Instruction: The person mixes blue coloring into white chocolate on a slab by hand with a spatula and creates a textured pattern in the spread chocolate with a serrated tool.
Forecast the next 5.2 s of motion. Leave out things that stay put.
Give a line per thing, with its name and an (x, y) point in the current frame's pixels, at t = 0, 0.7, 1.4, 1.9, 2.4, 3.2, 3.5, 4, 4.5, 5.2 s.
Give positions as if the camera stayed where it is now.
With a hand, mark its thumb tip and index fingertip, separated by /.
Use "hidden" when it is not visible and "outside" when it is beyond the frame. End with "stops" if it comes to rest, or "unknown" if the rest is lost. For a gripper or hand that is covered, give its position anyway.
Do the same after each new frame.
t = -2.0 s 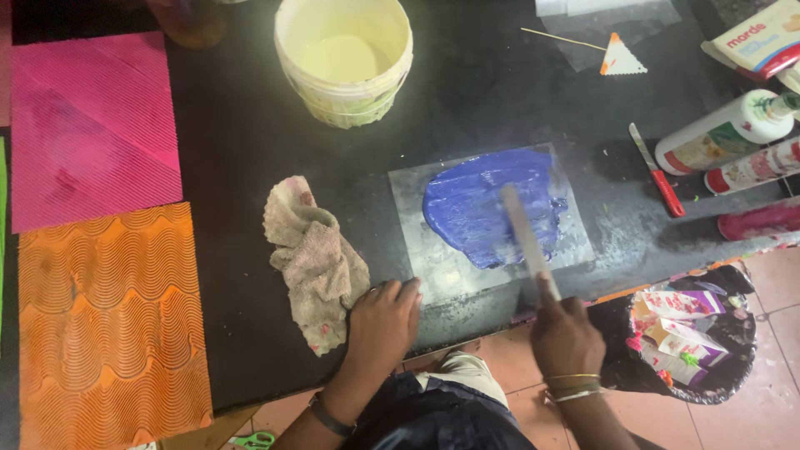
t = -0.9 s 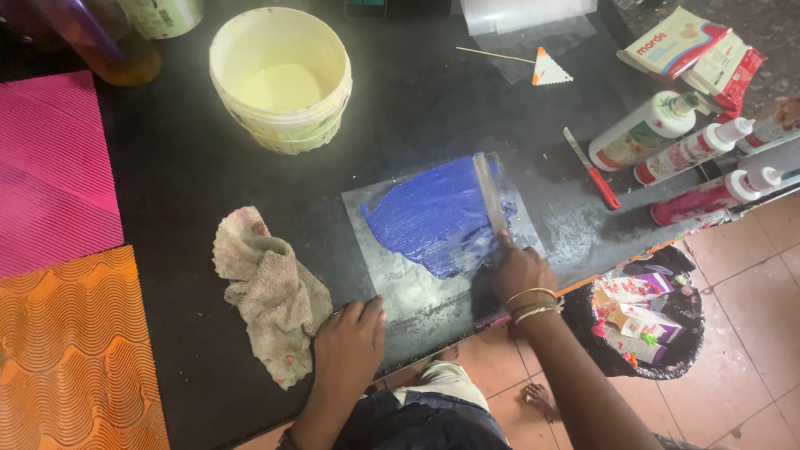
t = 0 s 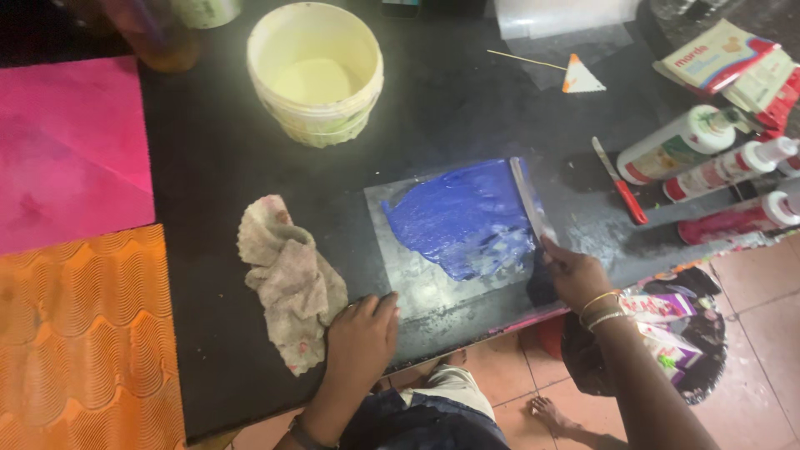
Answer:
long metal palette spatula: (536, 220) (439, 234) (474, 227) (387, 248) (470, 218) (428, 265) (445, 272) (406, 257) (423, 223) (508, 250)
right hand: (547, 258)/(544, 236) (461, 281)/(451, 257) (483, 275)/(485, 260) (405, 306)/(406, 264) (475, 252)/(479, 253) (456, 313)/(444, 286) (472, 335)/(478, 322) (429, 320)/(429, 281) (433, 267)/(438, 258) (506, 295)/(507, 270)

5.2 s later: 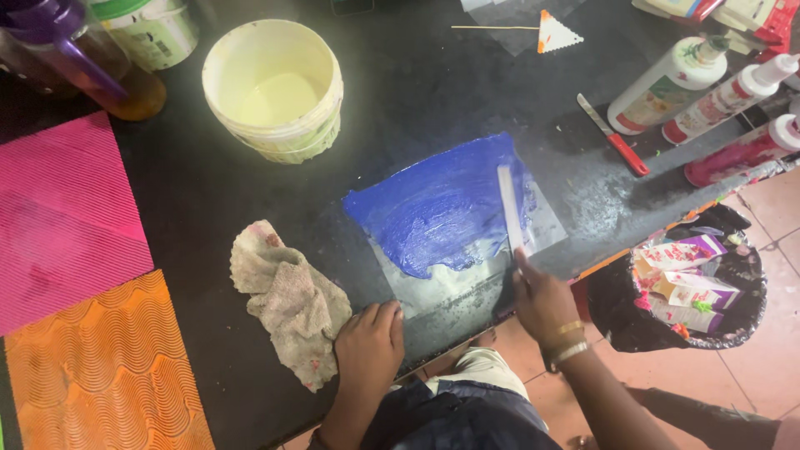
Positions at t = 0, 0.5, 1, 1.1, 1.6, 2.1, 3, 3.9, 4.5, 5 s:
long metal palette spatula: (514, 228) (532, 233) (547, 206) (543, 202) (524, 207) (476, 247) (462, 283) (433, 284) (545, 234) (440, 296)
left hand: (398, 314)/(396, 307) (399, 316)/(399, 303) (396, 319)/(398, 303) (396, 320)/(398, 304) (403, 322)/(399, 312) (396, 321)/(391, 309) (391, 334)/(395, 322) (390, 328)/(392, 323) (396, 322)/(396, 318) (397, 324)/(398, 320)
right hand: (517, 275)/(516, 249) (566, 279)/(554, 254) (590, 251)/(575, 227) (575, 244)/(567, 217) (556, 243)/(541, 219) (510, 285)/(493, 256) (493, 335)/(485, 302) (456, 355)/(445, 307) (559, 287)/(553, 255) (492, 336)/(477, 313)

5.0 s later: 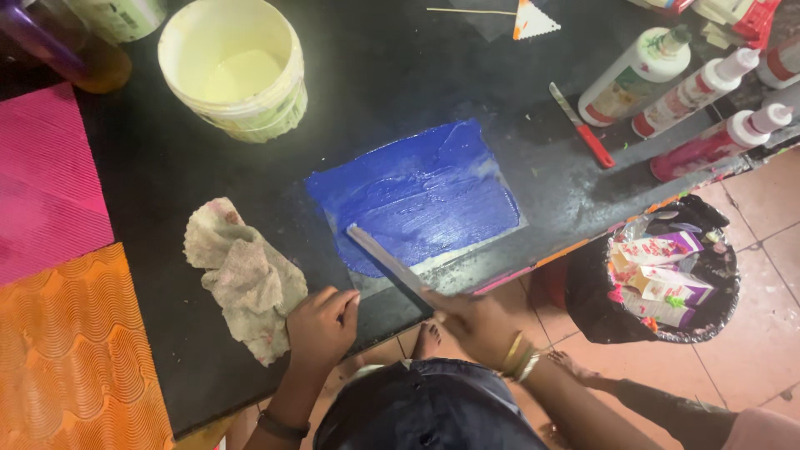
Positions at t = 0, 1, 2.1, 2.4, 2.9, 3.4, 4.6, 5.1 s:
long metal palette spatula: (402, 273) (409, 268) (360, 295) (406, 280) (522, 232) (448, 236) (421, 224) (438, 206)
left hand: (355, 297)/(357, 293) (336, 298)/(337, 291) (310, 306)/(297, 278) (314, 304)/(295, 280) (321, 295)/(295, 274) (316, 291)/(290, 272) stops
right hand: (450, 314)/(438, 290) (440, 318)/(427, 287) (395, 359)/(386, 322) (424, 343)/(417, 306) (531, 281)/(531, 251) (478, 291)/(471, 271) (453, 274)/(442, 241) (456, 252)/(472, 260)

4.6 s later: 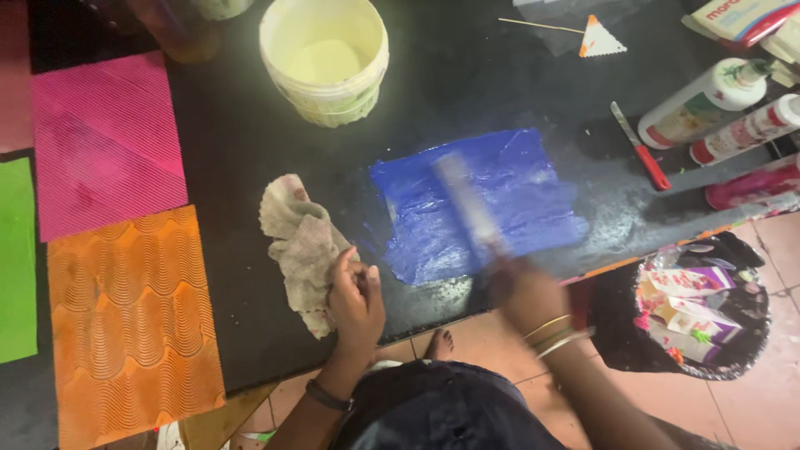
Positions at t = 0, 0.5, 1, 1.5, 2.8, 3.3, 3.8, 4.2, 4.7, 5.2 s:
long metal palette spatula: (478, 221) (491, 207) (565, 174) (469, 192) (377, 240) (421, 205) (482, 177) (363, 230) (398, 252) (554, 236)
stained beige cloth rag: (306, 251) (306, 251) (306, 251) (306, 251) (306, 251) (305, 238) (291, 238) stops
left hand: (374, 269)/(353, 247) (375, 270)/(352, 247) (375, 269)/(352, 247) (377, 270)/(354, 248) (378, 278)/(355, 254) (331, 275)/(311, 247) (299, 276)/(286, 252) (296, 276)/(281, 253) (293, 279)/(279, 256) (286, 279)/(273, 258)
right hand: (504, 273)/(496, 240) (506, 253)/(519, 263) (564, 226)/(563, 209) (486, 235)/(490, 233) (401, 283)/(393, 256) (435, 249)/(433, 241) (475, 218)/(473, 198) (408, 267)/(398, 240) (430, 303)/(419, 276) (555, 288)/(558, 261)

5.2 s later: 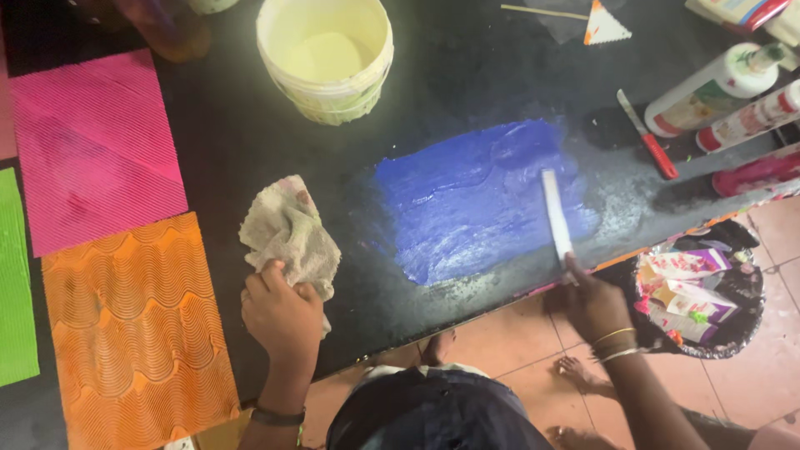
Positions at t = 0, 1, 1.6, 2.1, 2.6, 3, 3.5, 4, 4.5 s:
long metal palette spatula: (559, 231) (428, 293) (495, 221) (555, 186) (427, 224) (545, 178) (382, 232) (486, 247) (576, 239)
right hand: (560, 283)/(563, 256) (476, 340)/(462, 310) (510, 268)/(505, 248) (558, 238)/(558, 214) (453, 270)/(443, 252) (539, 221)/(537, 200) (413, 270)/(403, 244) (510, 299)/(498, 287) (572, 293)/(579, 265)

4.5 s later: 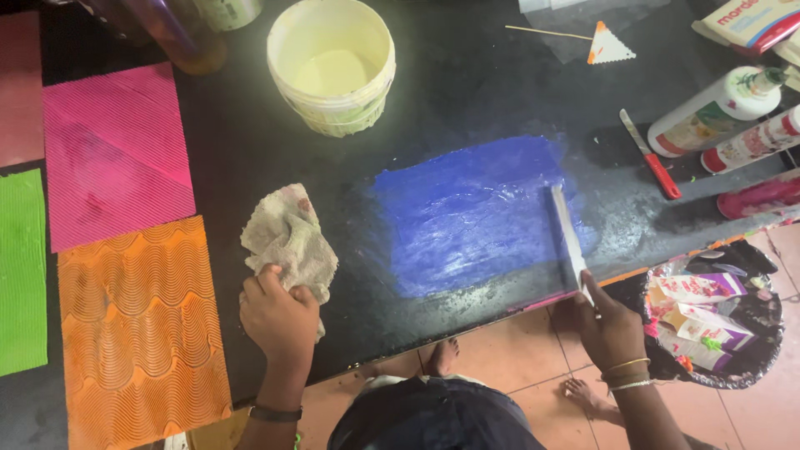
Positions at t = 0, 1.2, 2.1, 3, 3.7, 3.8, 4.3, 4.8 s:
long metal palette spatula: (572, 246) (625, 211) (454, 239) (593, 178) (563, 168) (592, 169) (367, 224) (496, 207)
right hand: (568, 301)/(576, 273) (614, 260)/(617, 243) (497, 290)/(499, 284) (595, 203)/(598, 205) (566, 196)/(574, 213) (587, 193)/(590, 194) (396, 261)/(395, 250) (504, 245)/(500, 234)

